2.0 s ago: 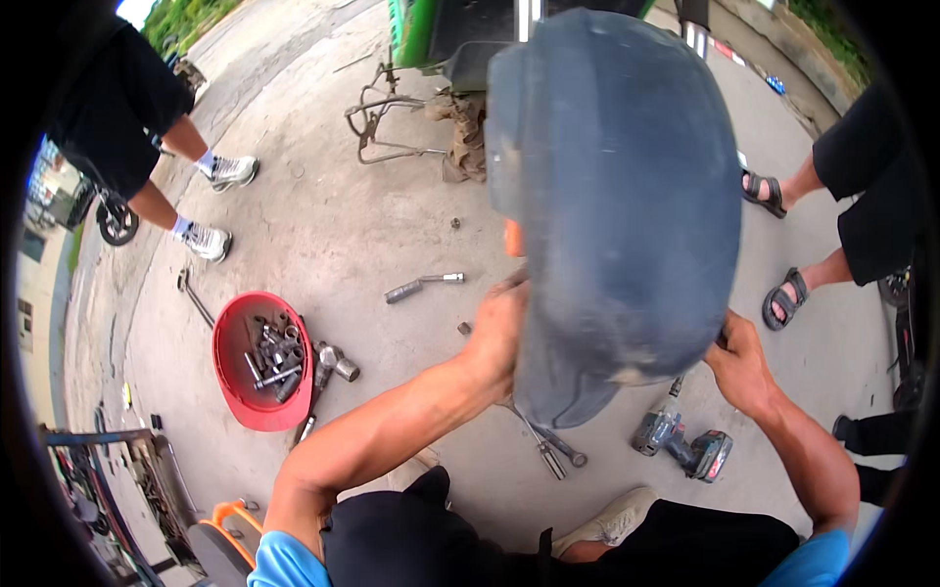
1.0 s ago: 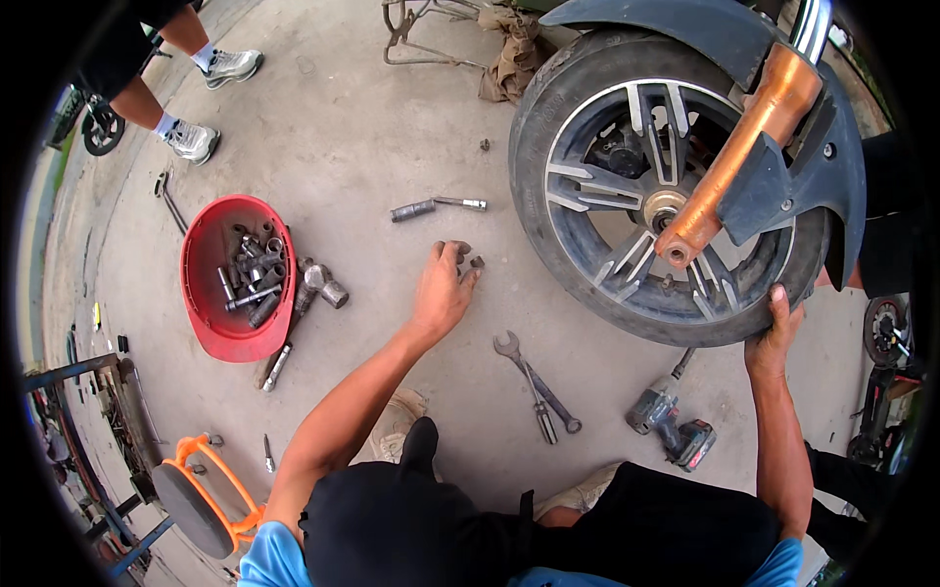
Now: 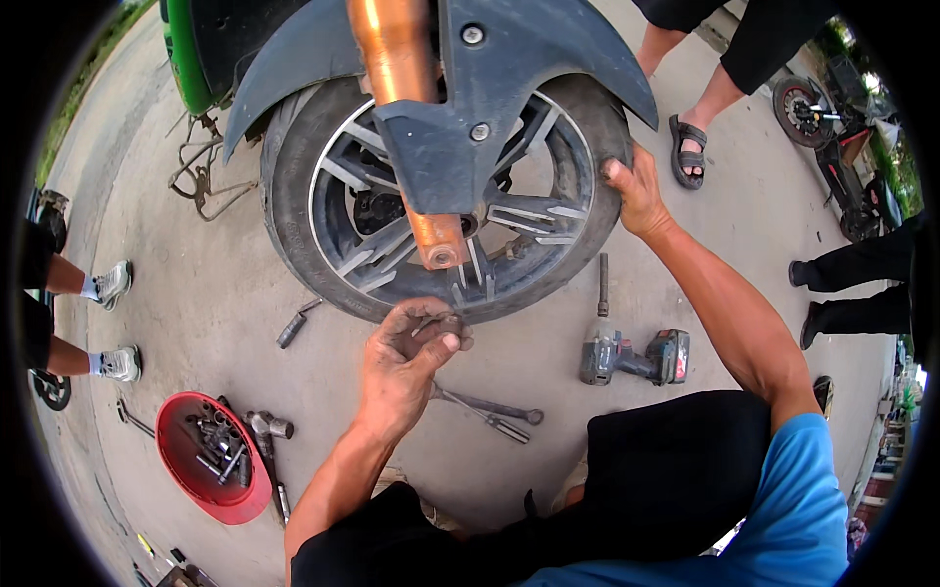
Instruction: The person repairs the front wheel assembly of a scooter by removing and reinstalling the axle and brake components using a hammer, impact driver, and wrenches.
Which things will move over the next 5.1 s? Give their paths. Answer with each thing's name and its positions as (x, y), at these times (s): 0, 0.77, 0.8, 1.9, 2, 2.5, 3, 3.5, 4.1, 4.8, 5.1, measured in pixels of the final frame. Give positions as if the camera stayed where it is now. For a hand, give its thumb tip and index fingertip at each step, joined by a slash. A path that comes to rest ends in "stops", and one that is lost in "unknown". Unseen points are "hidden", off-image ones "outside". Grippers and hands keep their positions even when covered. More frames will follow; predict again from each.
scooter front wheel with black tire: (441, 198) (452, 203) (452, 202) (513, 193) (510, 192) (519, 190) (502, 189) (502, 188) (491, 189) (478, 202) (474, 195)
orange front fork with dark gray fender: (448, 81) (448, 81) (448, 81) (448, 81) (448, 81) (448, 81) (448, 48) (429, 56) (430, 58) (425, 57) (435, 55)
small metal axle spacer: (438, 332) (431, 241) (431, 240) (373, 255) (367, 256) (380, 249) (376, 257) (376, 265) (381, 261) (383, 259) (388, 257)
left hand: (458, 339)/(446, 310) (446, 258)/(441, 241) (446, 258)/(441, 242) (420, 261)/(421, 247) (422, 257)/(418, 246) (433, 251)/(406, 246) (422, 254)/(397, 250) (415, 263)/(379, 254) (424, 256)/(374, 250) (430, 255)/(382, 247) (427, 255)/(382, 246)
right hand: (607, 162)/(594, 127) (587, 160)/(574, 121) (587, 161)/(573, 121) (577, 176)/(555, 130) (571, 178)/(554, 129) (588, 164)/(569, 105) (586, 173)/(559, 120) (585, 169)/(563, 122) (583, 167)/(566, 120) (573, 209)/(574, 165) (576, 195)/(571, 151)

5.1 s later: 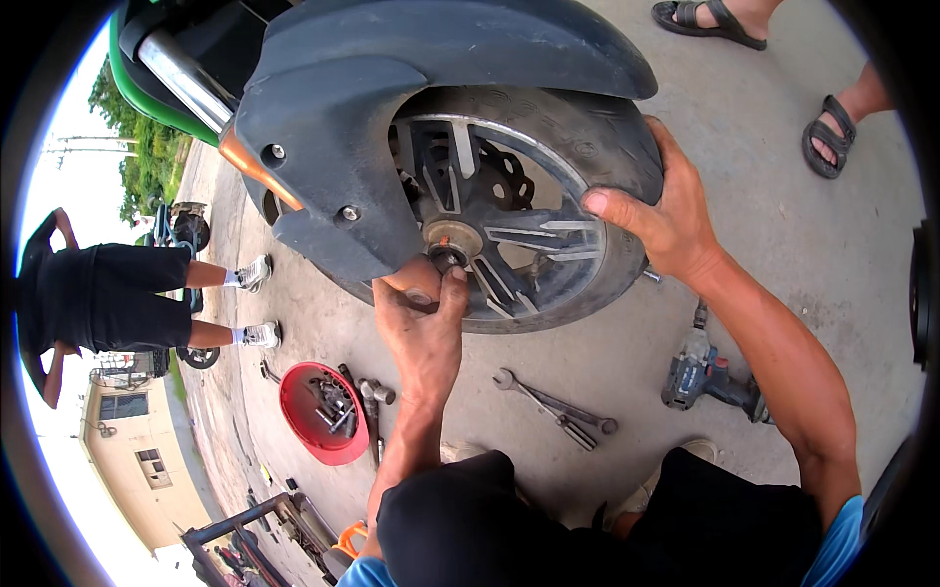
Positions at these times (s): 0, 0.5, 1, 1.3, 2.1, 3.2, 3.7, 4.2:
scooter front wheel with black tire: (477, 213) (484, 213) (487, 213) (480, 213) (482, 214) (475, 229) (508, 197) (520, 186)
orange front fork with dark gray fender: (360, 106) (358, 104) (361, 100) (361, 100) (361, 100) (388, 112) (412, 92) (428, 77)
small metal axle spacer: (446, 261) (448, 260) (454, 257) (446, 258) (452, 254) (463, 252) (497, 226) (498, 224)
left hand: (455, 270)/(420, 262) (462, 268)/(422, 259) (467, 292)/(452, 281) (439, 285)/(442, 272) (449, 280)/(456, 261) (468, 276)/(441, 264) (486, 258)/(460, 232) (493, 250)/(467, 218)
right hand: (588, 199)/(617, 127) (590, 192)/(615, 121) (596, 194)/(620, 123) (591, 193)/(616, 121) (592, 192)/(618, 118) (593, 198)/(631, 124) (642, 170)/(659, 145) (652, 182)/(665, 163)

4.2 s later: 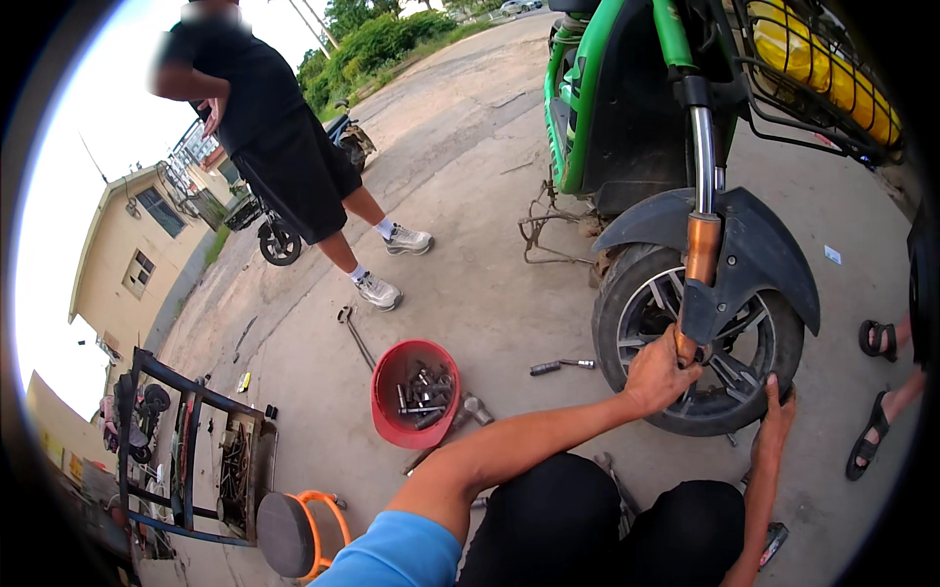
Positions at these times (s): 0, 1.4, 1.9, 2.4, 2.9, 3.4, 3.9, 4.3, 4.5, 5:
scooter front wheel with black tire: (699, 340) (695, 337) (693, 336) (691, 336) (692, 343) (699, 341) (696, 341) (702, 344) (692, 361) (699, 339)
orange front fork with dark gray fender: (731, 257) (726, 259) (725, 256) (723, 253) (720, 257) (717, 234) (692, 241) (683, 312) (665, 345) (685, 276)
small metal axle spacer: (702, 354) hidden hidden hidden hidden (670, 344) (666, 348) (692, 350) (689, 351) (679, 353)
left hand: (691, 366)/(684, 340) (692, 359)/(681, 337) (694, 362)/(684, 337) (695, 359)/(686, 335) (689, 360)/(682, 346) (665, 348)/(656, 359) (667, 356)/(660, 339) (690, 360)/(671, 341) (688, 358)/(671, 337) (690, 366)/(666, 340)
right hand: (773, 376)/(777, 372) (750, 414)/(764, 405) (750, 416)/(763, 403) (748, 407)/(764, 391) (735, 404)/(753, 388) (759, 437)/(773, 424) (727, 516)/(749, 489) (624, 541)/(637, 505) (619, 534)/(626, 509) (633, 533)/(637, 520)

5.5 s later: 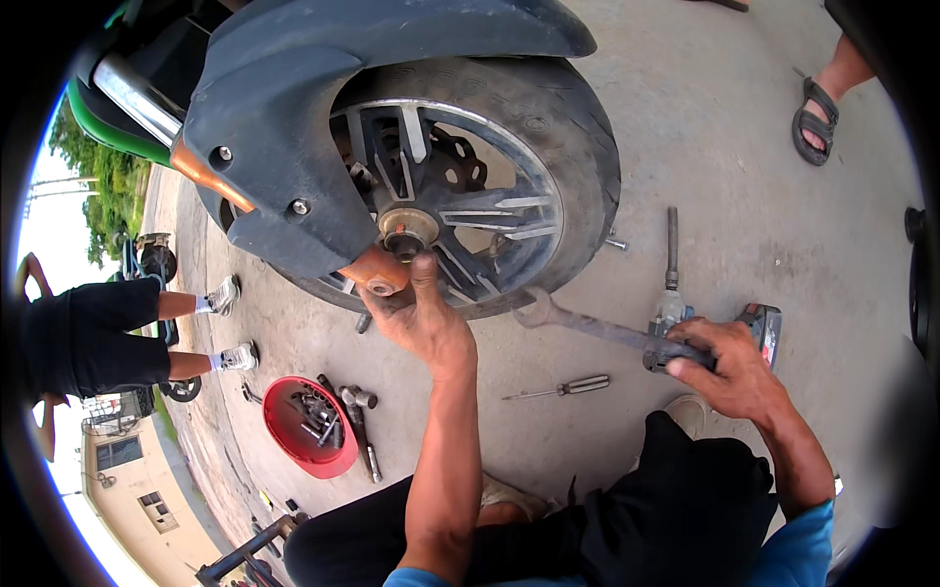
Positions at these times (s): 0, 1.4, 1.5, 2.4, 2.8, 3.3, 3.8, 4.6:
scooter front wheel with black tire: (438, 198) (458, 217) (459, 217) (452, 227) (450, 236) (449, 242) (447, 238) (456, 216)
orange front fork with dark gray fender: (301, 117) (372, 139) (378, 139) (366, 149) (362, 155) (348, 149) (354, 154) (396, 108)
small metal axle spacer: (404, 247) (423, 255) (424, 258) (417, 260) (410, 272) (400, 275) (404, 271) hidden
steel combination wrench: (609, 332) (470, 246) (465, 258) (429, 290) (417, 300) (412, 314) (561, 243) (761, 194)
left hand: (426, 252)/(384, 246) (433, 259)/(385, 255) (436, 261)/(388, 259) (429, 265)/(403, 266) (421, 276)/(401, 285) (416, 270)/(392, 280) (430, 271)/(387, 275) (456, 257)/(415, 248)
right hand: (670, 368)/(673, 339) (569, 280)/(551, 260) (566, 311)/(554, 293) (498, 396)/(485, 324) (479, 433)/(475, 325) (478, 446)/(472, 351) (714, 319)/(684, 273) (815, 204)/(806, 208)

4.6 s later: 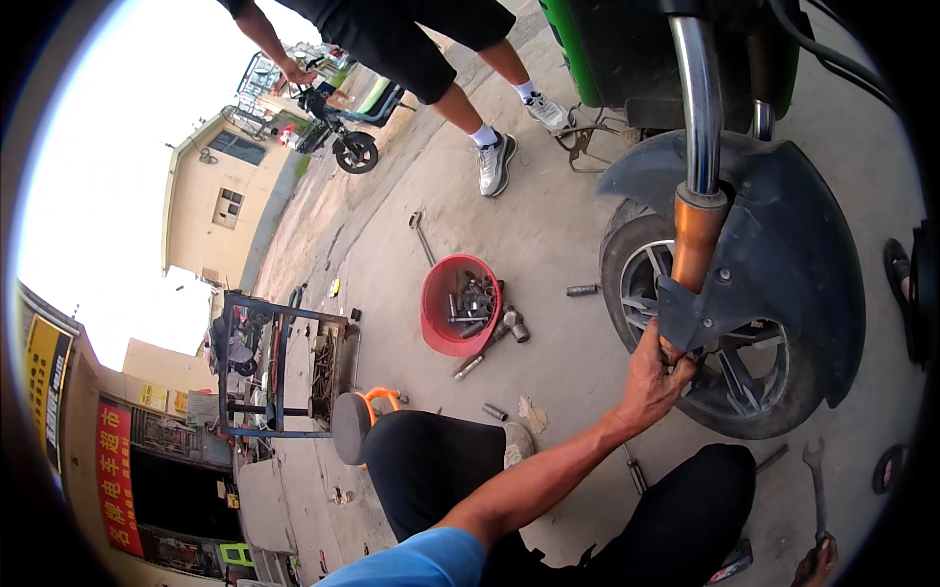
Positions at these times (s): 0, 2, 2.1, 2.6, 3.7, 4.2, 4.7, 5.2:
scooter front wheel with black tire: (712, 335) (668, 362) (632, 307) (619, 320) (667, 395) (687, 338) (693, 337) (689, 361)
orange front fork with dark gray fender: (749, 235) (665, 234) (656, 227) (637, 219) (661, 299) (690, 282) (681, 270) (690, 280)
steel combination wrench: (818, 496) (787, 504) stops
long steel axle bolt: hidden (760, 380) (760, 380) (738, 352) hidden hidden hidden hidden
left hand: (689, 355)/(675, 321) (612, 299)/(633, 282) (605, 304)/(625, 285) (597, 302)/(615, 280) (643, 315)/(659, 282) (663, 314)/(662, 287) (656, 294)/(675, 300) (533, 344)/(540, 324)
right hand: (825, 538)/(821, 533) (611, 478)/(666, 434) (652, 455)/(689, 422) (735, 357)/(756, 357) (746, 392)/(778, 359) (637, 495)/(729, 426) (653, 473)/(711, 424) (642, 471)/(721, 403)

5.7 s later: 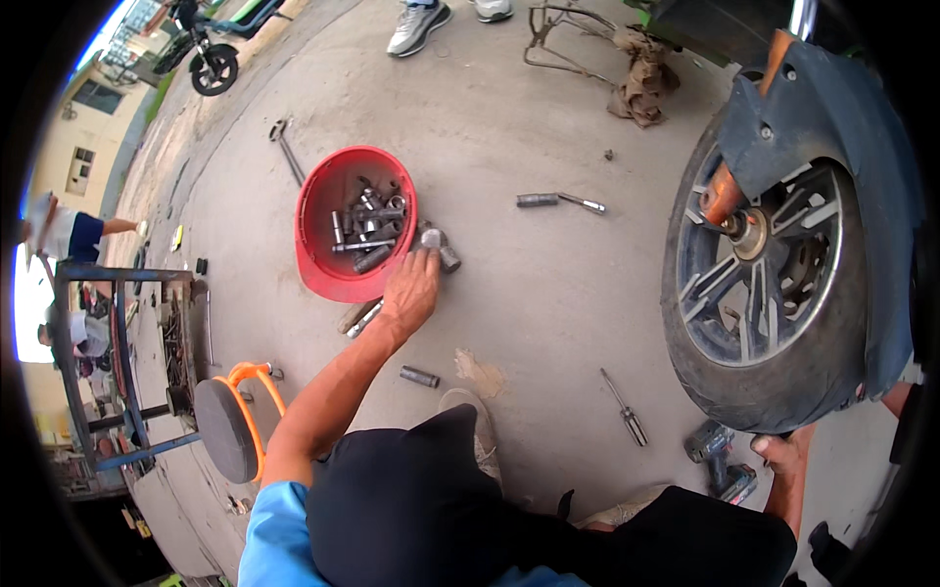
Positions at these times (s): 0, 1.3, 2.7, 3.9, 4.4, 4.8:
scooter front wheel with black tire: (761, 257) (745, 290) (753, 263) (745, 280) (750, 288) (755, 278)
small metal axle spacer: (733, 225) (733, 225) (718, 214) stops
ball-peen hammer with wooden handle: (413, 264) (573, 372) (775, 435) (790, 321) (778, 329) (753, 308)
left hand: (424, 276)/(433, 247) (519, 354)/(589, 292) (709, 229)/(699, 223) (714, 224)/(684, 191) stops
right hand: (759, 446)/(780, 367) (723, 426)/(767, 316) (718, 515)/(784, 528) (715, 414)/(773, 361) (701, 412)/(778, 354) (654, 410)/(751, 354)

